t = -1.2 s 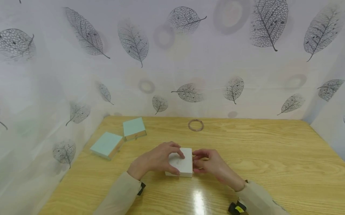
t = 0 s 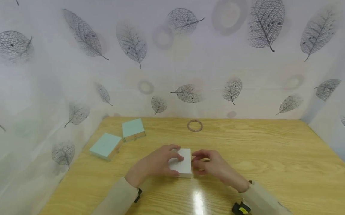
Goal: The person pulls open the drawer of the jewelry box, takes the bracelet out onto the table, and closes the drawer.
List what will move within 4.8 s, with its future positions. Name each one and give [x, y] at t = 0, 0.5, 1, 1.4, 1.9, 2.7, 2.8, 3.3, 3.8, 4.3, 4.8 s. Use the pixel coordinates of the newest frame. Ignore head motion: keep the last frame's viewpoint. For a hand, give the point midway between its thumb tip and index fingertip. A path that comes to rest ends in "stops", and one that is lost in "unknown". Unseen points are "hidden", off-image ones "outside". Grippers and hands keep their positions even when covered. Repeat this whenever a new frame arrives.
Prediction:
white jewelry box: [178, 162] [179, 162] [178, 160] [176, 154] [176, 149] [175, 140] [175, 139] [175, 134] [175, 130] [176, 127] [176, 125]
left hand: [180, 168] [179, 172] [178, 168] [178, 162] [178, 156] [177, 146] [177, 145] [177, 140] [177, 136] [177, 132] [177, 130]
right hand: [193, 160] [211, 162] [227, 163] [232, 161] [234, 161] stops

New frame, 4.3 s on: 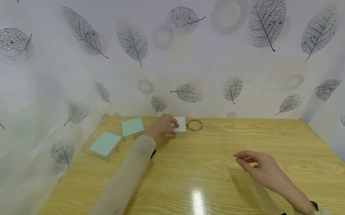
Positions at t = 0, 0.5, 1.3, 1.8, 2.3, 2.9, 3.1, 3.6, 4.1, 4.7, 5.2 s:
mint green jewelry box: [133, 128] [133, 128] [133, 128] [133, 128] [134, 129] [135, 133] [137, 137] [146, 147] [151, 152] [164, 159] [172, 163]
left hand: [177, 131] [177, 129] [177, 127] [153, 124] [136, 128] [138, 134] [140, 138] [148, 148] [154, 154] [164, 159] [172, 164]

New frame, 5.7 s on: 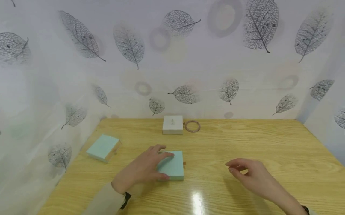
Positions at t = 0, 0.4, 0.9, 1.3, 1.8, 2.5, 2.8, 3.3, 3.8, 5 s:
left hand: [171, 167] [173, 169] [177, 170] stops
right hand: [227, 167] [216, 166] [196, 163] [190, 163] [188, 163] [188, 163] [191, 162] [191, 162] [192, 163] [194, 163]

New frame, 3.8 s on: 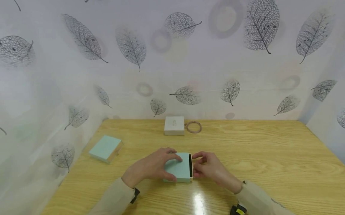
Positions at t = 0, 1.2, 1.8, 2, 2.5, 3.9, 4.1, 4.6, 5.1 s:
black-lined jewelry box drawer: [191, 167] [192, 167] [192, 167] [193, 167] [194, 167] [196, 167] stops
right hand: [193, 163] [196, 163] [196, 164] [197, 164] [199, 164] [204, 164] [204, 164] [206, 165] [207, 165]

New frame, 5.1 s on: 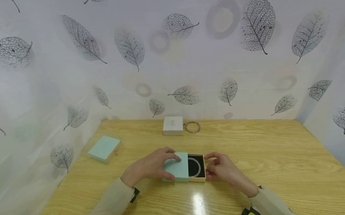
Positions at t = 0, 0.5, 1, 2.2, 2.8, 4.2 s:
pale translucent bracelet: [192, 168] [192, 168] [192, 168] [192, 168] [192, 168] [200, 168]
right hand: [206, 164] [208, 165] [209, 164] [212, 165] [215, 165] [208, 165]

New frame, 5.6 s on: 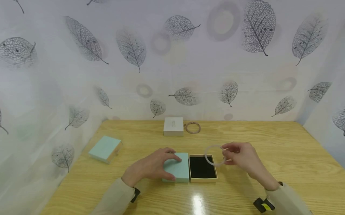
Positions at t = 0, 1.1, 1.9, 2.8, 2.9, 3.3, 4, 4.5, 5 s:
pale translucent bracelet: [215, 155] [238, 146] [241, 141] [244, 131] stops
right hand: [222, 151] [246, 143] [249, 139] [251, 131] [252, 131] [253, 131] [254, 131] [251, 129] [223, 153]

